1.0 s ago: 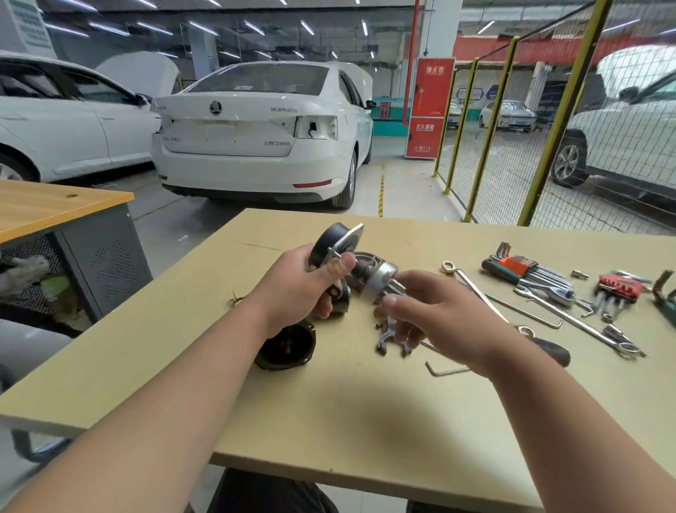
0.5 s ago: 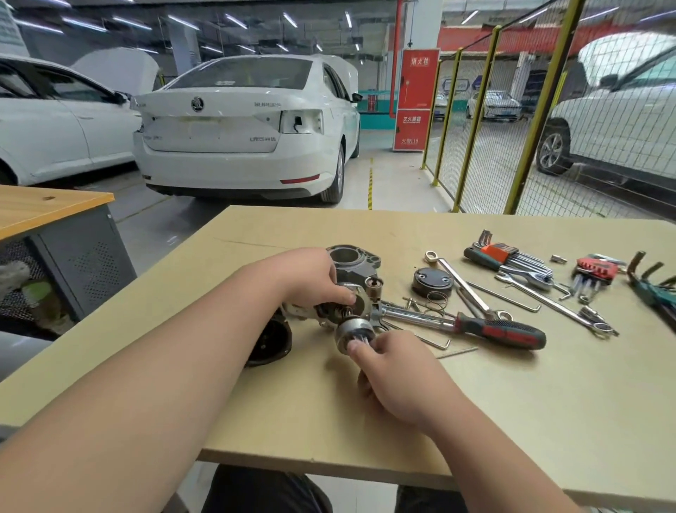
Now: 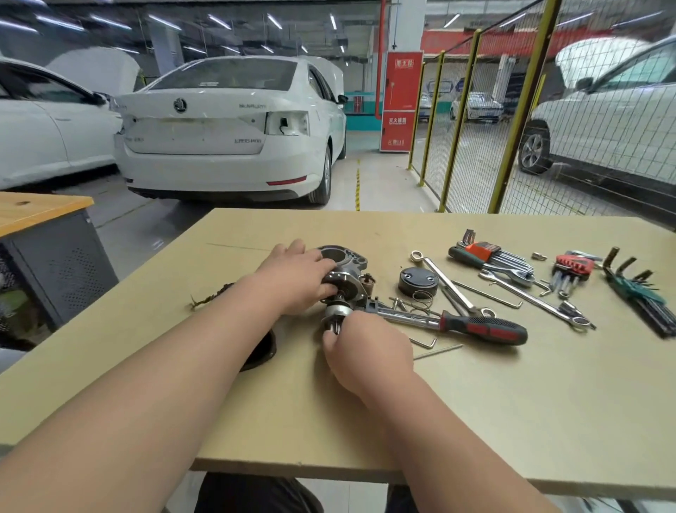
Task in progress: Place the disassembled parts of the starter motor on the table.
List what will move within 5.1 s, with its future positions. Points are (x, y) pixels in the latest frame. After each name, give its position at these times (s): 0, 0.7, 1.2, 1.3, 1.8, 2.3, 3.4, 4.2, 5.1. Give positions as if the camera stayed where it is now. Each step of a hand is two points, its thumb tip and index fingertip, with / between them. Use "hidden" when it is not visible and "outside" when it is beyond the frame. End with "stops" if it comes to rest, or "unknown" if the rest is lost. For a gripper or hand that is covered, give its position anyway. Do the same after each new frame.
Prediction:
red and black screwdriver: (473, 327) (430, 320) (515, 317) (512, 325) (516, 320) stops
long steel socket tool: (401, 315) (401, 315) (401, 315) (401, 315) (371, 312) hidden hidden (570, 249) (632, 340)
thin steel hex key: (438, 352) (438, 352) (438, 352) (438, 352) (438, 352) (438, 352) (468, 349) hidden hidden
steel hex key: (421, 343) (421, 343) (421, 343) (421, 343) (421, 343) (421, 343) (493, 292) hidden hidden
slim gray metal bar: (453, 303) (453, 303) (453, 303) (453, 303) (453, 303) (453, 303) hidden hidden (483, 269)
left hand: (336, 285)/(332, 265) (299, 278)/(279, 278) (304, 273)/(281, 276) (307, 272)/(282, 277) (308, 273)/(288, 273) (402, 324)/(398, 299) (465, 300)/(451, 317) (486, 277)/(491, 292) (452, 262)/(461, 266)
right hand: (330, 322)/(344, 336) (428, 323)/(444, 323) (496, 279)/(519, 310) (496, 277)/(516, 291) (404, 308)/(400, 312) (506, 279)/(515, 296) (533, 268)/(554, 283) (563, 272)/(561, 284) (499, 249)/(499, 241)

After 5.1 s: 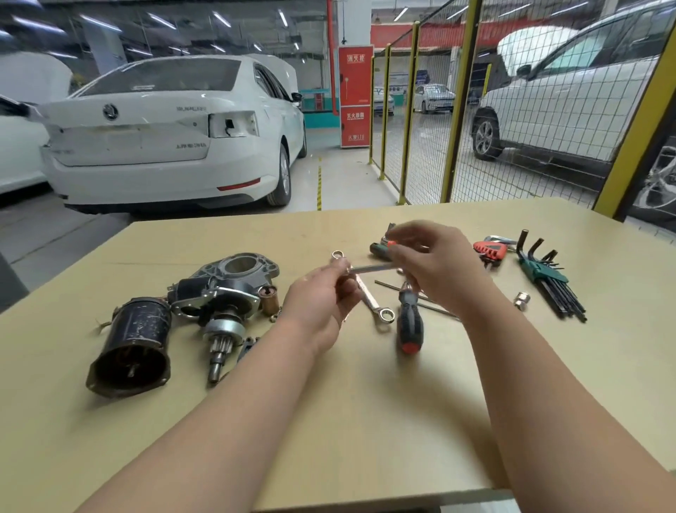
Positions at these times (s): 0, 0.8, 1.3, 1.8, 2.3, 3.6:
black cylindrical motor housing: (134, 346) (134, 346) (134, 346) (134, 346) (96, 363) (178, 338)
silver ring wrench: (364, 290) (364, 290) (364, 290) (358, 281) (334, 261) hidden
slim gray metal bar: (373, 269) (420, 245) hidden hidden hidden hidden
left hand: (348, 263)/(354, 267) (314, 288)/(312, 280) (323, 298)/(322, 294) (264, 280)/(278, 272) (115, 313)/(117, 293) (221, 285)/(206, 271)
right hand: (388, 246)/(385, 238) (446, 225)/(436, 228) (377, 283)/(379, 291) (385, 309)/(393, 307) (351, 266)/(353, 277) (244, 226)/(241, 229)

